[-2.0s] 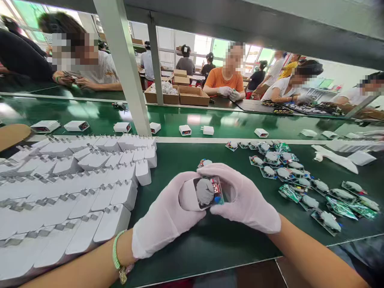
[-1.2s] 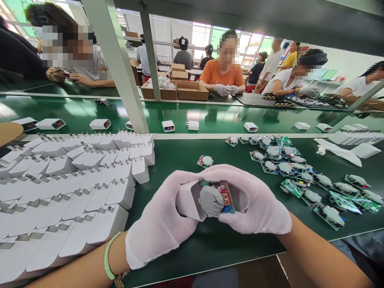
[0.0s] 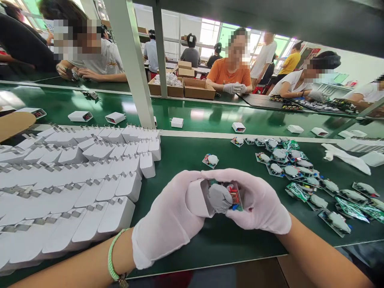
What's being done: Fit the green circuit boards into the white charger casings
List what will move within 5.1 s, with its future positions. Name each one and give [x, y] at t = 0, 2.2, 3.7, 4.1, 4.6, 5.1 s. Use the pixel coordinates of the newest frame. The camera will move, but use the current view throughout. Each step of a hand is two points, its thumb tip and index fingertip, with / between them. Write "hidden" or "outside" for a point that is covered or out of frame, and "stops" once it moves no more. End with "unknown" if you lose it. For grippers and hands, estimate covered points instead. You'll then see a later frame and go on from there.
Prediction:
white charger casing: [198, 198] [198, 190] [214, 119] stops
green circuit board: [224, 197] [199, 189] hidden hidden hidden hidden
white charger casing: hidden hidden hidden [148, 174] [203, 196] [200, 190]
green circuit board: [211, 161] [211, 161] [211, 161] [212, 173] [213, 177] [228, 174]
left hand: [207, 204]/[208, 181] [197, 201]/[199, 185] [164, 160]/[159, 155] [163, 174]/[163, 167] [203, 211]/[197, 191] [205, 206]/[198, 179]
right hand: [222, 210]/[212, 178] [225, 173]/[205, 173] [216, 178]/[204, 152] [213, 185]/[205, 159] [218, 188]/[212, 179] [231, 187]/[220, 162]

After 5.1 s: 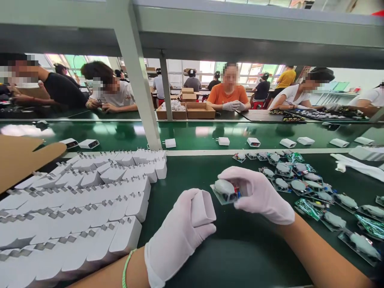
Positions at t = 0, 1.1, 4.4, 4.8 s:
white charger casing: [203, 208] [200, 221] [193, 147] [184, 144]
green circuit board: [225, 191] [219, 213] hidden hidden
left hand: [207, 224]/[200, 197] [205, 221]/[201, 207] [214, 148]/[212, 143] [193, 152]/[200, 142]
right hand: [228, 203]/[218, 179] [227, 217]/[224, 217] [228, 173]/[229, 172] [233, 166]/[236, 156]

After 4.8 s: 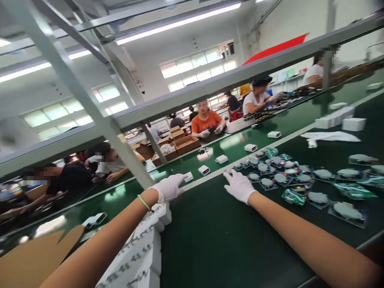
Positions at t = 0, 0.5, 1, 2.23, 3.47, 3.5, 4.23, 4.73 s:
white charger casing: hidden hidden outside [172, 247] [182, 254] [182, 254] [181, 254] [171, 250]
green circuit board: [238, 167] [221, 185] [220, 190] [202, 221] [190, 252] [190, 253] [191, 252] [190, 247]
left hand: [184, 189]/[188, 177] outside outside/[188, 270] [201, 256]/[193, 231] [197, 252]/[195, 241] [197, 252]/[195, 241] [198, 257]/[189, 233] [191, 249]/[188, 240]
right hand: [227, 185]/[226, 174] [220, 189]/[219, 183] [221, 195]/[216, 186] [202, 232]/[196, 213] [190, 251]/[176, 248] [190, 250]/[177, 247] [188, 262]/[176, 230] unknown

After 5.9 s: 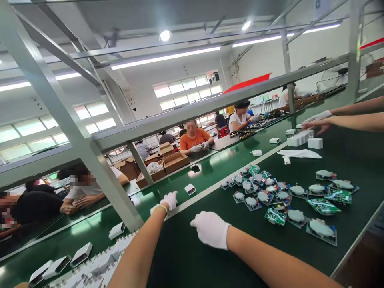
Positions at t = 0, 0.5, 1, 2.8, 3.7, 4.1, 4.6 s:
white charger casing: [172, 205] [156, 214] stops
white charger casing: hidden hidden [151, 244] hidden hidden [175, 273] [173, 276]
green circuit board: [225, 185] [225, 185] [214, 190] [219, 279] [183, 257] [182, 266] [181, 268]
left hand: [180, 200]/[178, 194] [156, 231]/[156, 224] [161, 255]/[160, 244] unknown
right hand: [199, 228]/[196, 228] [198, 226]/[193, 226] [212, 206]/[213, 200] [195, 252]/[190, 252] [180, 241]/[180, 257] [176, 247]/[172, 258] [174, 245]/[173, 250]

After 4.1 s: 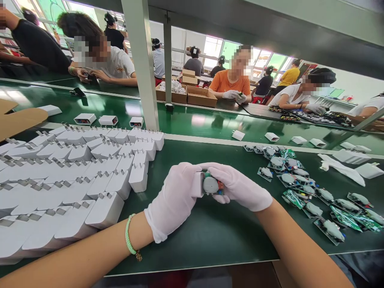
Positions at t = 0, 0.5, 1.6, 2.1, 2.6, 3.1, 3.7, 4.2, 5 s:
white charger casing: [196, 184] [198, 186] [200, 190] [200, 199] [179, 178] [199, 134] [197, 127] stops
green circuit board: [212, 185] [210, 186] [203, 189] [202, 198] [194, 178] hidden hidden hidden hidden
white charger casing: hidden hidden hidden hidden hidden hidden hidden [114, 206] [192, 201]
green circuit board: [265, 173] [265, 173] [265, 173] [265, 173] [265, 173] [252, 167] [236, 161] [220, 168] [211, 172]
left hand: [201, 184]/[202, 191] [205, 187]/[213, 197] [205, 192]/[207, 175] [200, 195]/[210, 182] [203, 160]/[208, 150] [211, 134]/[210, 128] [182, 169]/[196, 158] [108, 218]/[113, 221] [184, 213]/[190, 184]
right hand: [208, 168]/[194, 172] [209, 165]/[196, 167] [202, 190]/[192, 160] [205, 196]/[186, 193] [233, 154]/[233, 149] [241, 159]/[244, 158] [227, 166]/[229, 160] [216, 177]/[214, 168] [211, 174]/[205, 165]

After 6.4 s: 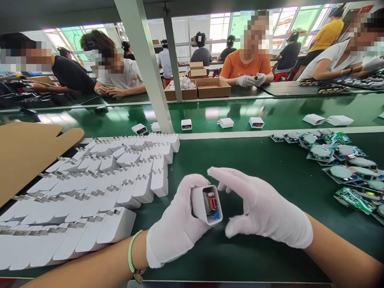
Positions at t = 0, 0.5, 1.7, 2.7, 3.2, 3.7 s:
white charger casing: [206, 205] [207, 212] hidden [242, 122] [253, 126] [253, 126]
green circuit board: [211, 204] [212, 209] [197, 227] hidden hidden hidden
left hand: [219, 217]/[207, 187] [218, 218]/[207, 191] [203, 217]/[202, 210] [245, 125]/[244, 118] [152, 206]/[178, 176] [175, 186]/[185, 182]
right hand: [227, 238]/[207, 171] [215, 215]/[200, 173] [234, 180]/[213, 158] [215, 185]/[215, 170] [223, 180]/[215, 168] [254, 153]/[253, 147]

